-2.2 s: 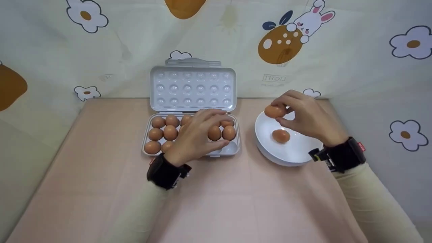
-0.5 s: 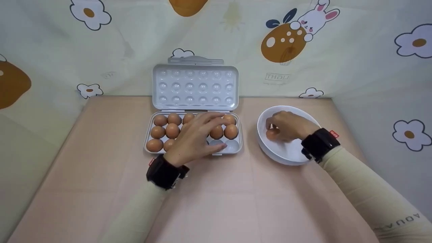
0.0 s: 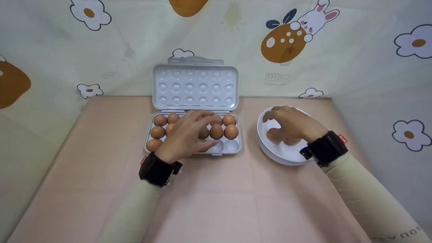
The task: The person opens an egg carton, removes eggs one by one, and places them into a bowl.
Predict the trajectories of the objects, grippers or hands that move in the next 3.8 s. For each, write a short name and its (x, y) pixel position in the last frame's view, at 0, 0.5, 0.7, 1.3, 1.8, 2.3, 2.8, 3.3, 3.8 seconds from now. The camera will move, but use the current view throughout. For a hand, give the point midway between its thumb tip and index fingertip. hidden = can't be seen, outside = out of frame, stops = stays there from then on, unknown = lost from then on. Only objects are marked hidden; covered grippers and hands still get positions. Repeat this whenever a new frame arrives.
brown egg: hidden (202, 144) (202, 144) (202, 144) (203, 145) (203, 144) (208, 136) (224, 123) (229, 125)
left hand: (215, 134) (203, 143) (203, 144) (201, 148) (201, 147) (200, 146) (211, 136) (221, 123) (226, 124)
right hand: (265, 129) (263, 106) (259, 108) (244, 123) (240, 128) (241, 129) (242, 128) (240, 124) (232, 131)

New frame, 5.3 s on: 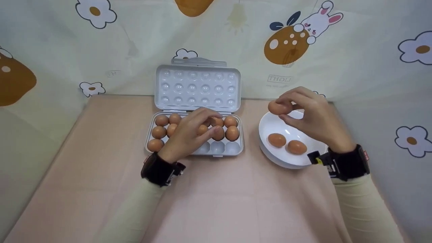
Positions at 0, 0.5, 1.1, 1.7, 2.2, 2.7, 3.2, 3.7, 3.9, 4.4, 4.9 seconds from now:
brown egg: (279, 107) (289, 113) (289, 124) (287, 131) (290, 132) stops
left hand: (218, 126) (220, 130) (223, 131) (223, 133) (222, 133) (212, 131) (199, 134) (188, 141) (186, 143) stops
right hand: (277, 113) (285, 119) (285, 128) (281, 135) (283, 136) (276, 127) (254, 118) (235, 128) (231, 130) (228, 134) (228, 134)

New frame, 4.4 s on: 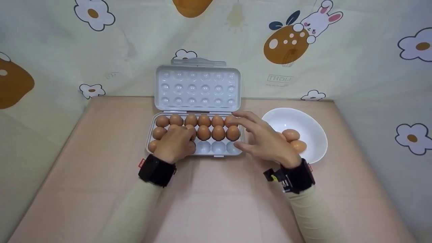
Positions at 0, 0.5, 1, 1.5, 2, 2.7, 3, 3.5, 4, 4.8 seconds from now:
brown egg: (190, 145) (190, 144) (194, 138) (217, 129) (228, 131) (229, 132) (241, 125) (275, 111) (286, 113) (283, 126)
left hand: (186, 144) (188, 146) (194, 138) (218, 128) (225, 129) (225, 129) (221, 128) (220, 129) stops
right hand: (229, 135) (229, 135) (229, 134) (229, 130) (225, 133) (226, 134) (239, 129) (272, 116) (283, 119) (279, 131)

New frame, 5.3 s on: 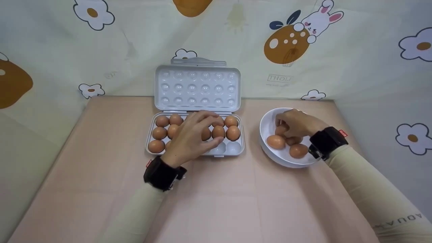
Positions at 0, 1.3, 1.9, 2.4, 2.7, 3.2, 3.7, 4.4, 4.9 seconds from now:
brown egg: (169, 146) (169, 146) (169, 146) (169, 146) (174, 146) (174, 145) (179, 138) (214, 129) (227, 127)
left hand: (220, 133) (205, 130) (189, 137) (171, 145) (169, 146) (171, 144) (178, 138) (211, 128) (224, 126)
right hand: (279, 135) (254, 120) (234, 125) (227, 129) (225, 132) (223, 135) (224, 135) (227, 128) (229, 128)

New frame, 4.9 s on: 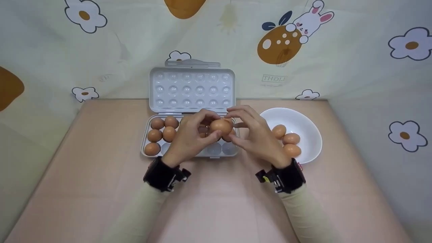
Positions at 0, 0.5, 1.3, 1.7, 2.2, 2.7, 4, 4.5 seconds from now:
brown egg: (220, 128) (223, 128) (255, 117) (277, 110) (284, 117) (271, 125) (268, 135) (267, 137)
left hand: (218, 127) (219, 128) (215, 130) (215, 131) (214, 133) (214, 134) (214, 134) (208, 130)
right hand: (224, 129) (219, 132) (253, 122) (276, 115) (282, 122) (270, 131) (259, 136) (253, 119)

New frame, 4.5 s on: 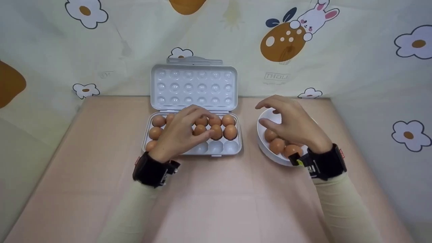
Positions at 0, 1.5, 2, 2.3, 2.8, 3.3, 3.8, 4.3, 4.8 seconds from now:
brown egg: (151, 146) (151, 146) (156, 145) (156, 145) (162, 138) (201, 126) (229, 123) (236, 125) (236, 126)
left hand: (210, 127) (160, 147) (152, 145) (152, 145) (161, 136) (200, 128) (227, 124) (235, 124) (234, 125)
right hand: (256, 117) (229, 129) (229, 130) (230, 130) (231, 130) (233, 127) (235, 125) (234, 127) (232, 130)

